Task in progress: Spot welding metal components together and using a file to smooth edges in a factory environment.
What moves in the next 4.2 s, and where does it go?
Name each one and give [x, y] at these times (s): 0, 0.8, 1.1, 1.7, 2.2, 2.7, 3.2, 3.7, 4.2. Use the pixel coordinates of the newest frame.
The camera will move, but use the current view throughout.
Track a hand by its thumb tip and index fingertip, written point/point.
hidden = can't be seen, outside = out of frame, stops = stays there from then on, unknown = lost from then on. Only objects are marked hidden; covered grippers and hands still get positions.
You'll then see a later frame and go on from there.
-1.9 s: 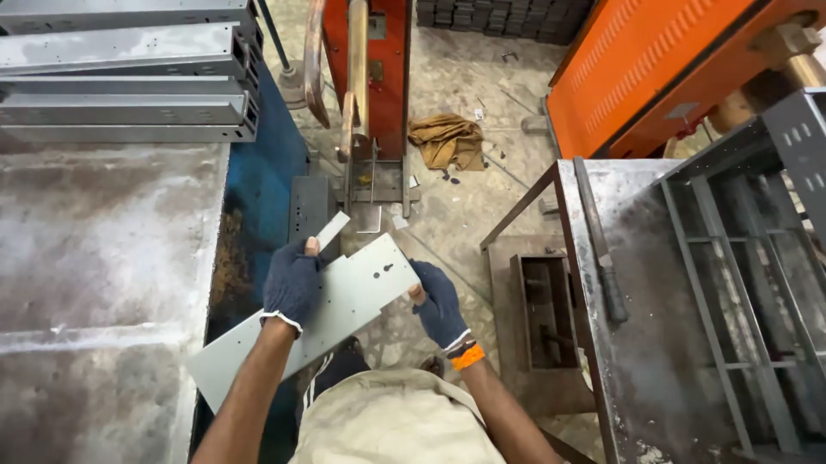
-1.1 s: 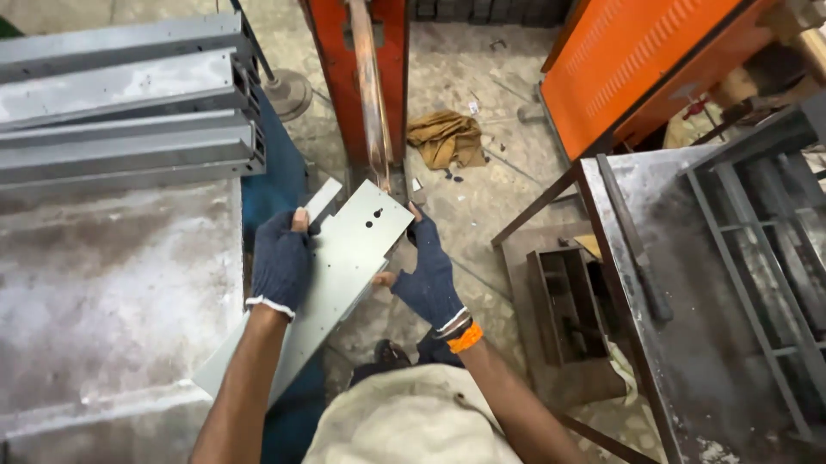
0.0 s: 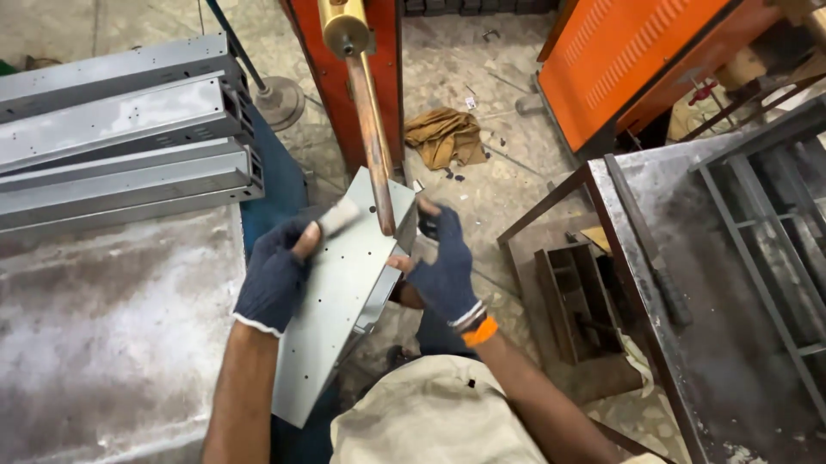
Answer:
grey sheet-metal frame with vent slots: [341, 294] [338, 294] [341, 294] [341, 294] [341, 296] [338, 297] [332, 295] [324, 310] [326, 311]
small flat metal strip: [338, 217] [447, 220] [427, 209] hidden hidden hidden hidden hidden hidden
left hand: [315, 229]/[323, 233] [354, 231]/[332, 188] [354, 231]/[337, 194] [346, 223]/[335, 196] [347, 220]/[341, 195] [345, 219]/[336, 195] [343, 218]/[334, 193] [335, 233]/[326, 213] [339, 235]/[331, 213]
right hand: [384, 263]/[420, 207] [455, 232]/[450, 228] [434, 218]/[431, 204] [409, 194]/[401, 188] [405, 182]/[396, 181] [413, 196]/[403, 182] [406, 198]/[397, 183] [398, 212]/[392, 199] [400, 214]/[393, 201]

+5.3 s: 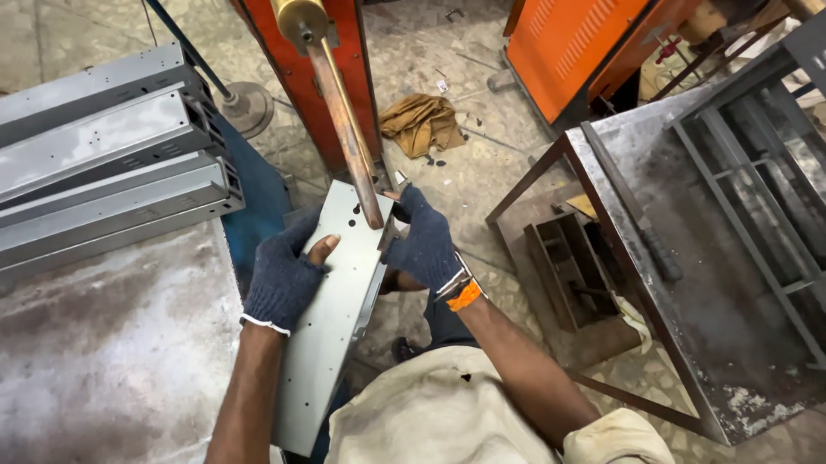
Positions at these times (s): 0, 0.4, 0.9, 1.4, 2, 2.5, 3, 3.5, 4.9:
grey sheet-metal frame with vent slots: [330, 313] [333, 313] [339, 313] [335, 316] [345, 295] [345, 296] [296, 295] [294, 299] [361, 345]
left hand: [337, 239]/[322, 217] [340, 239]/[326, 212] [342, 238]/[326, 216] [340, 236]/[327, 216] [344, 217]/[324, 197] [345, 221]/[312, 199] [331, 206]/[304, 197] [333, 211]/[308, 204] [333, 254]/[336, 266]
right hand: [374, 243]/[387, 192] [377, 240]/[391, 193] [379, 244]/[393, 193] [382, 244]/[392, 194] [386, 232]/[394, 184] [388, 226]/[399, 178] [383, 263]/[398, 212] [394, 266]/[401, 221] [441, 259]/[440, 244]

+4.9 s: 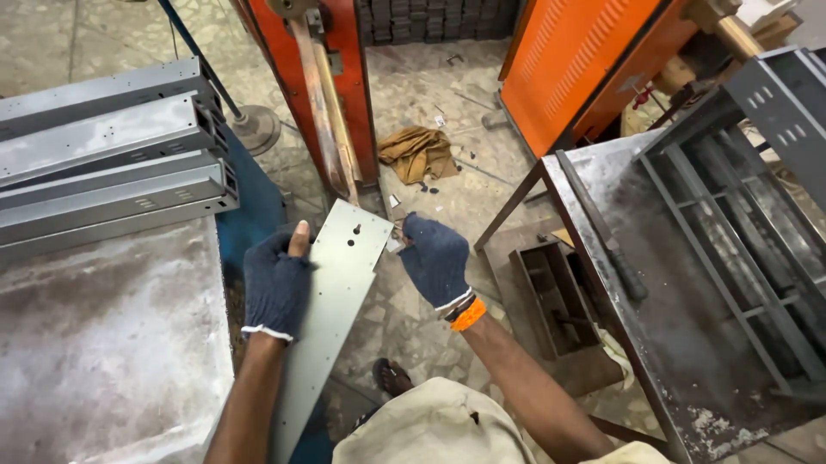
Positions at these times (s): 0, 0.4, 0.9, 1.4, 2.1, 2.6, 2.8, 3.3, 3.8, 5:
grey sheet-metal frame with vent slots: [323, 316] [317, 356] [395, 386] [445, 384] [602, 372] [715, 321] [753, 277] [743, 236] stops
long flat file with dark handle: [599, 227] [599, 227] [599, 227] [599, 227] [599, 227] [599, 227] [599, 227] [599, 227] [599, 227] [575, 216]
small flat metal strip: [396, 241] [444, 236] [473, 310] [555, 347] [550, 287] [547, 248] [545, 234] [585, 216] [593, 207] [527, 213]
left hand: [304, 225]/[307, 241] [352, 260]/[347, 271] [471, 321]/[458, 316] [561, 363]/[539, 358] [522, 188]/[514, 198] [542, 230]/[520, 255] [554, 234]/[531, 256] [593, 221]/[575, 244] [599, 207]/[586, 230] [541, 206]/[548, 223]
right hand: [407, 244]/[406, 229] [457, 247]/[467, 255] [499, 313]/[497, 304] [543, 414]/[549, 394] [602, 393]/[660, 393] [704, 269]/[752, 285] [733, 214]/[785, 241] [722, 185]/[749, 170] [721, 196]/[745, 175] [587, 274]/[598, 257]

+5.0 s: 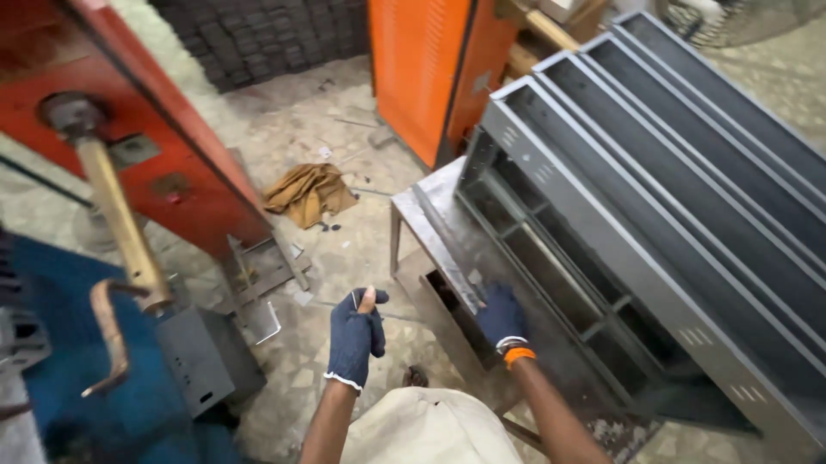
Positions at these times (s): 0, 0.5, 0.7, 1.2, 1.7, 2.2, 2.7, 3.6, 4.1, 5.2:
long flat file with dark handle: [452, 251] [375, 270] [265, 294] [163, 379] [64, 432] [41, 442] [85, 405] [141, 375] [90, 387] [127, 362]
small flat metal strip: [356, 299] [192, 410] [102, 434] hidden hidden hidden hidden hidden hidden hidden
left hand: [368, 289]/[386, 301] [200, 392]/[227, 389] [108, 415]/[132, 404] outside/[33, 439] outside outside outside outside/[4, 458] outside outside
right hand: [482, 308]/[490, 285] [396, 343]/[396, 329] [329, 372]/[324, 336] [286, 374]/[269, 345] [162, 422]/[172, 377] [159, 412]/[169, 381] [160, 403]/[179, 357] [200, 365]/[218, 329] [158, 378]/[170, 338] [172, 323]/[173, 310]

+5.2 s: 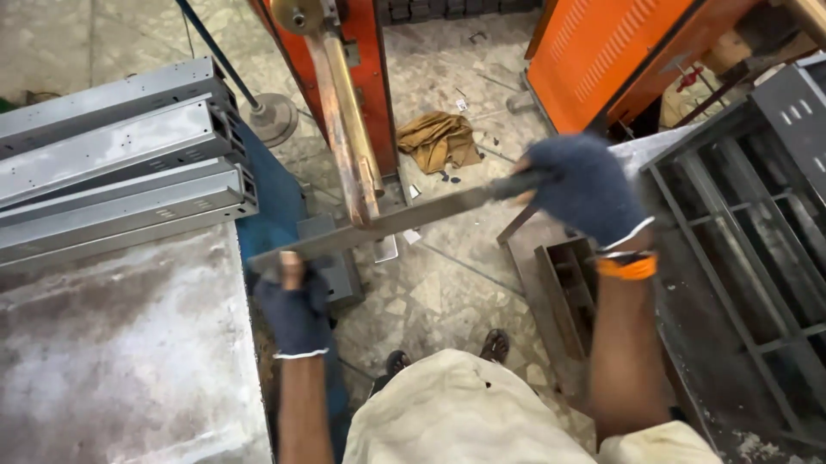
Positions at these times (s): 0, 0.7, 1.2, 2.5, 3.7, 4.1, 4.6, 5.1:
long flat file with dark handle: [400, 220] [403, 233] [368, 241] [430, 235] [370, 250] [353, 242] [350, 205] [359, 218]
left hand: [278, 257]/[285, 276] [311, 291]/[308, 289] [284, 308]/[285, 296] [326, 247]/[330, 238] [266, 175]/[281, 164] [272, 169]/[292, 153] [266, 121]/[294, 122] [283, 166]/[287, 185]
right hand: [507, 189]/[509, 178] [499, 186]/[522, 153] [457, 175]/[466, 154] [561, 232]/[577, 209] [436, 339]/[443, 296] [420, 349]/[431, 304] [411, 289]/[417, 241] [444, 281]/[435, 240]

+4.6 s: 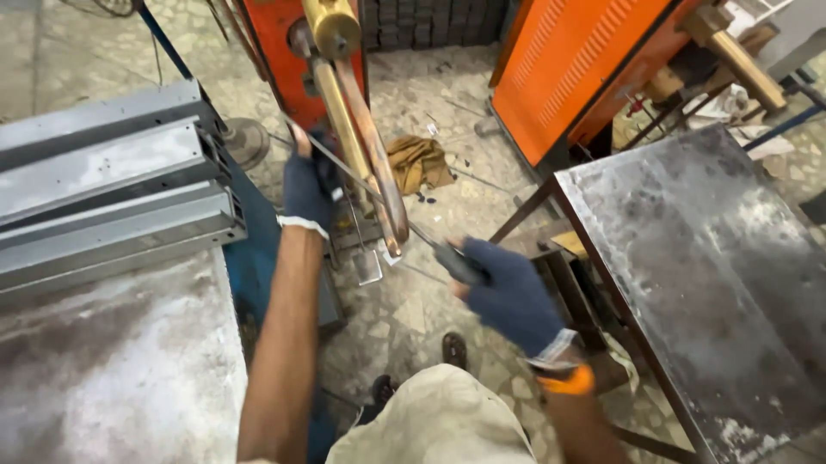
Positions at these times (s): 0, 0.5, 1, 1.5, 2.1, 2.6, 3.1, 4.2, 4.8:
long flat file with dark handle: [381, 206] [398, 217] [397, 220] [397, 223] [406, 214] [409, 221] [395, 235] [439, 218] [457, 217]
left hand: [288, 125]/[314, 127] [310, 169]/[315, 189] [314, 149]/[322, 160] [282, 183]/[291, 194] [312, 263]/[327, 278] [334, 275]/[346, 288] [299, 272]/[315, 302] [354, 279]/[364, 280] [326, 242]/[360, 253]
right hand: [456, 284]/[456, 238] [496, 273]/[481, 235] [475, 288]/[468, 255] [507, 250]/[475, 217] [517, 149]/[478, 149] [490, 138]/[461, 143] [481, 180]/[461, 183] [523, 96]/[528, 92] [607, 99]/[618, 104]

